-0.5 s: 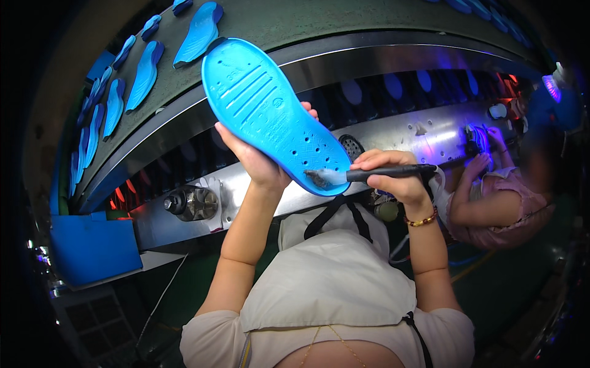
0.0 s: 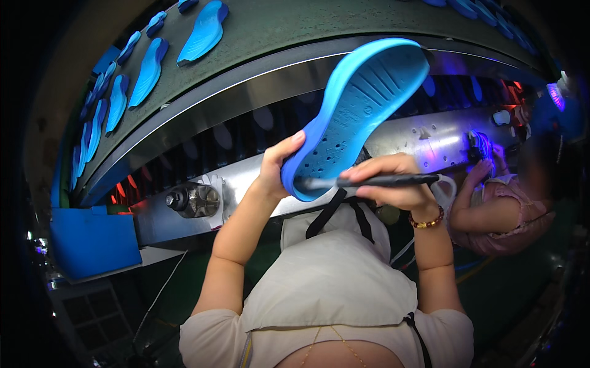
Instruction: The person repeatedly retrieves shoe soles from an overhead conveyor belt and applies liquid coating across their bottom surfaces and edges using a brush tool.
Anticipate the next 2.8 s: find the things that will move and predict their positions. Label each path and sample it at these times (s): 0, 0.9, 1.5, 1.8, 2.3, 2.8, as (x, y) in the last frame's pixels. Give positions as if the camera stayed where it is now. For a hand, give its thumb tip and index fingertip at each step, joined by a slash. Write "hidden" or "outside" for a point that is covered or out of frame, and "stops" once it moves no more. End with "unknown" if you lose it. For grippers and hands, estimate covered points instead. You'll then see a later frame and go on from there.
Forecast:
blue shoe sole: (348, 120) (334, 159) (311, 145) (324, 150) (295, 119) (322, 88)
black-handled coating brush: (371, 181) (393, 171) (368, 202) (377, 169) (395, 184) (374, 180)
left hand: (290, 130)/(326, 124) (281, 136)/(308, 149) (267, 127)/(321, 117) (270, 125)/(332, 110) (235, 102)/(297, 82) (276, 114)/(314, 97)
right hand: (359, 201)/(351, 188) (388, 186)/(382, 173) (357, 200)/(353, 192) (366, 184)/(365, 173) (383, 191)/(379, 178) (365, 190)/(363, 176)

